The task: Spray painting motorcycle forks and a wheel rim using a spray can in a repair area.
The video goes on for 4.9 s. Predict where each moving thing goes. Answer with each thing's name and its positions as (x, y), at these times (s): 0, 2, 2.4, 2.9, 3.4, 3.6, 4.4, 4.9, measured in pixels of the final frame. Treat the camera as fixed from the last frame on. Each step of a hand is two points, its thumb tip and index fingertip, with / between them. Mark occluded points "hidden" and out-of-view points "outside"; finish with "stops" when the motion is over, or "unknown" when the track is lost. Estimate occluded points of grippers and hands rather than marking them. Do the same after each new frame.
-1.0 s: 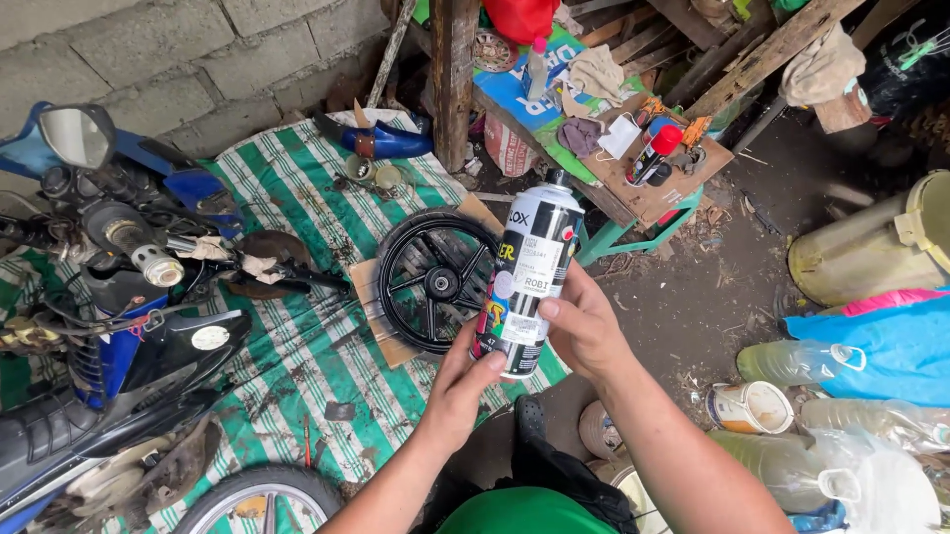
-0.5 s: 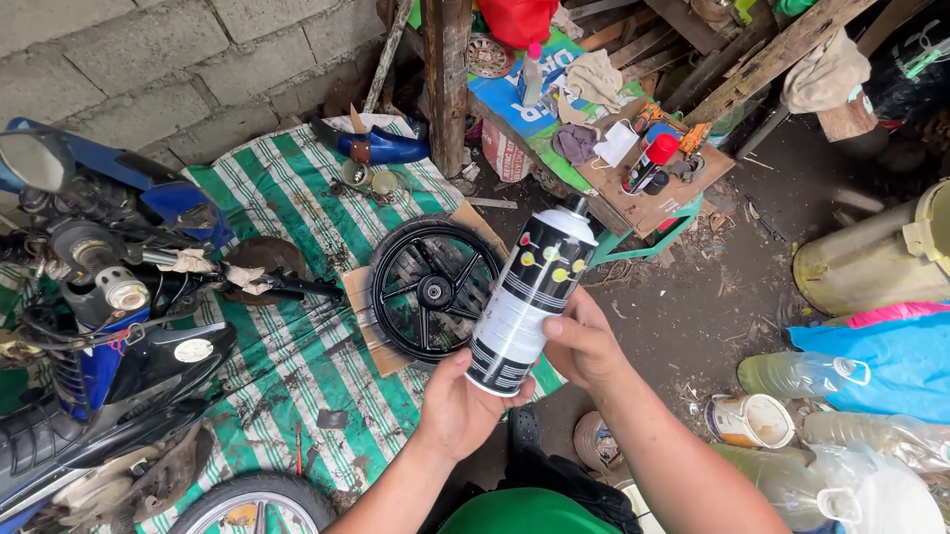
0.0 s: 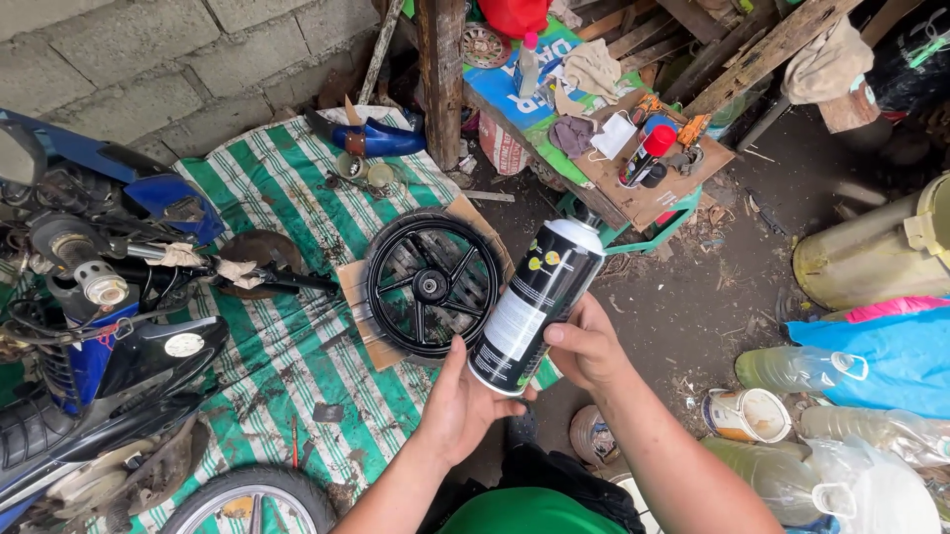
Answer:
white-topped spray paint can with a black and multicoloured label: (536, 306) (660, 309) (680, 253) (686, 103) (645, 148) (648, 141) stops
left hand: (462, 339)/(525, 348) (454, 388)/(446, 389) (482, 370)/(472, 363) (508, 228)/(500, 243) (489, 226)/(477, 243) (493, 214)/(482, 232) (511, 410)/(504, 434) (518, 424)/(513, 436)
right hand: (544, 329)/(521, 289) (678, 289)/(662, 292) (700, 235)/(693, 228) (686, 94)/(712, 75) (643, 139)/(655, 130) (654, 126)/(668, 121) (700, 258)/(700, 265) (631, 220)/(630, 223)

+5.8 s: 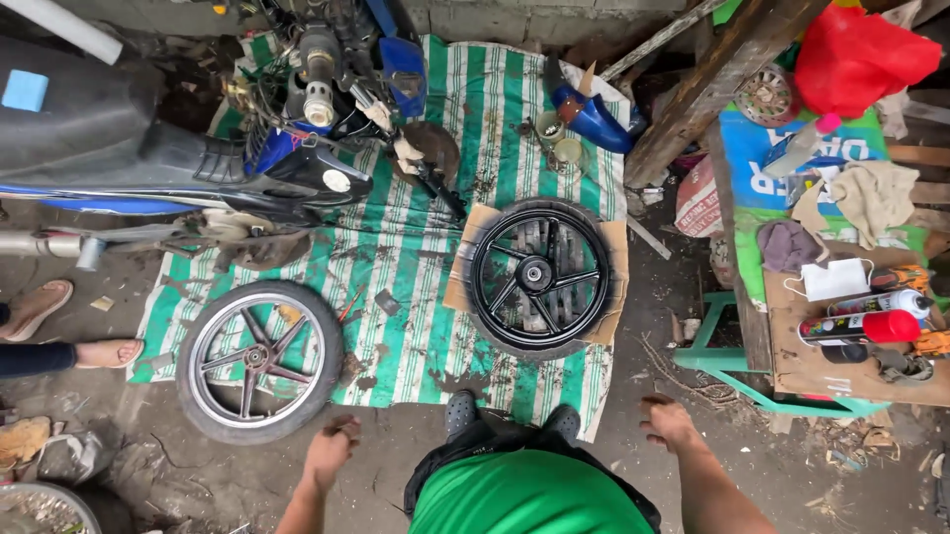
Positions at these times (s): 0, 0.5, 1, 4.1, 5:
white-topped spray paint can with a black and multicoloured label: (876, 307) (876, 307) (876, 307) (632, 309) (295, 207)
left hand: (354, 426)/(362, 422) (379, 460)/(380, 462) (392, 405)/(397, 410) (430, 376)/(428, 362) (305, 242)/(292, 212)
right hand: (653, 407)/(636, 397) (669, 425)/(659, 419) (677, 433)/(663, 425) (638, 311)/(650, 265) (247, 230)/(279, 159)

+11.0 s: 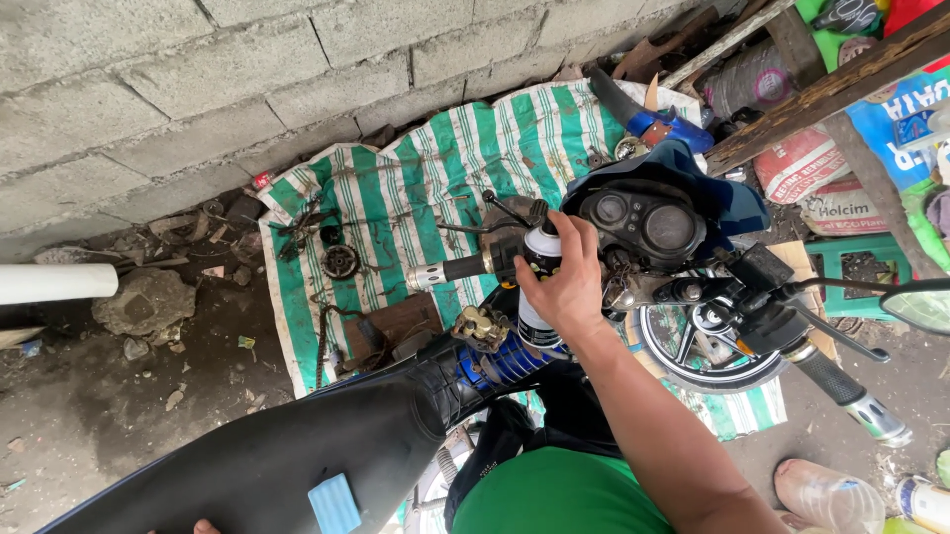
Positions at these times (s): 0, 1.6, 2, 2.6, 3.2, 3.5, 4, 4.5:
white-topped spray paint can with a black and multicoloured label: (542, 289) (559, 298) (570, 291) (576, 239) (581, 287) (549, 343) (477, 363) (473, 320)
right hand: (520, 258)/(552, 212) (539, 275)/(570, 230) (549, 264)/(580, 213) (533, 225)/(526, 167) (568, 267)/(555, 197) (519, 358)/(551, 250) (486, 400)/(483, 288) (479, 374)/(497, 295)

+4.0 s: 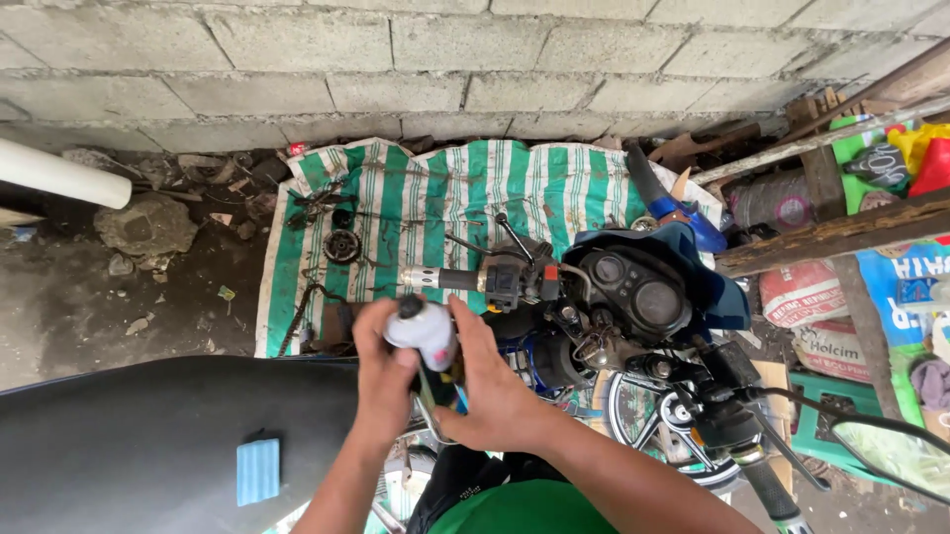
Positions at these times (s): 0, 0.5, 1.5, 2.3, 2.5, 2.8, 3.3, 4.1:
white-topped spray paint can with a black and multicoloured label: (433, 363) (444, 326) (463, 299) (466, 314) (474, 318) (478, 320) (479, 321) (491, 330)
left hand: (407, 357)/(398, 304) (460, 303)/(426, 248) (473, 263)/(454, 217) (474, 281)/(452, 236) (481, 285)/(454, 243) (481, 287)/(455, 248) (479, 284)/(449, 250) (492, 294)/(460, 258)
right hand: (430, 402)/(463, 296) (434, 380)/(476, 312) (571, 446)/(582, 426) (575, 453)/(585, 431) (576, 453)/(586, 432) (577, 454)/(587, 432) stops

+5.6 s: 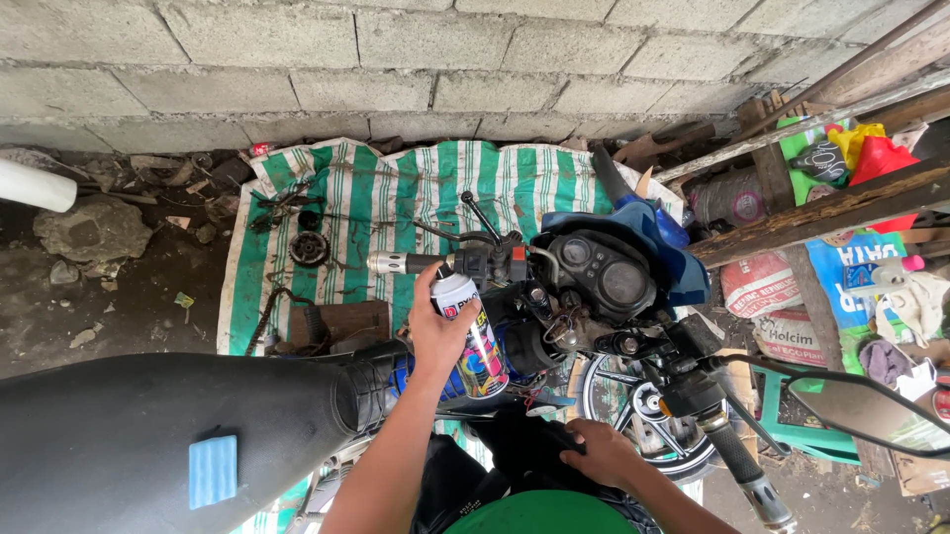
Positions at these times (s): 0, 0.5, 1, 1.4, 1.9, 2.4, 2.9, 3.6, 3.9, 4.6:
white-topped spray paint can with a black and multicoloured label: (469, 335) (464, 339) (467, 395) (533, 436) (633, 486) (625, 416) (634, 379) (672, 393) (675, 395) (666, 388)
left hand: (475, 302)/(440, 265) (469, 306)/(434, 269) (495, 401)/(427, 341) (557, 457)/(509, 385) (649, 462)/(617, 401) (656, 402)/(632, 342) (675, 381)/(676, 336) (725, 401)/(736, 352) (732, 398)/(743, 350) (727, 392)/(735, 342)
right hand: (562, 455)/(568, 429) (562, 459)/(568, 433) (533, 466)/(540, 413) (516, 487)/(552, 396) outside/(692, 475) (788, 381)/(831, 367) (821, 361)/(804, 384) (818, 374)/(812, 393) (817, 373)/(813, 392) (815, 366)/(815, 390)

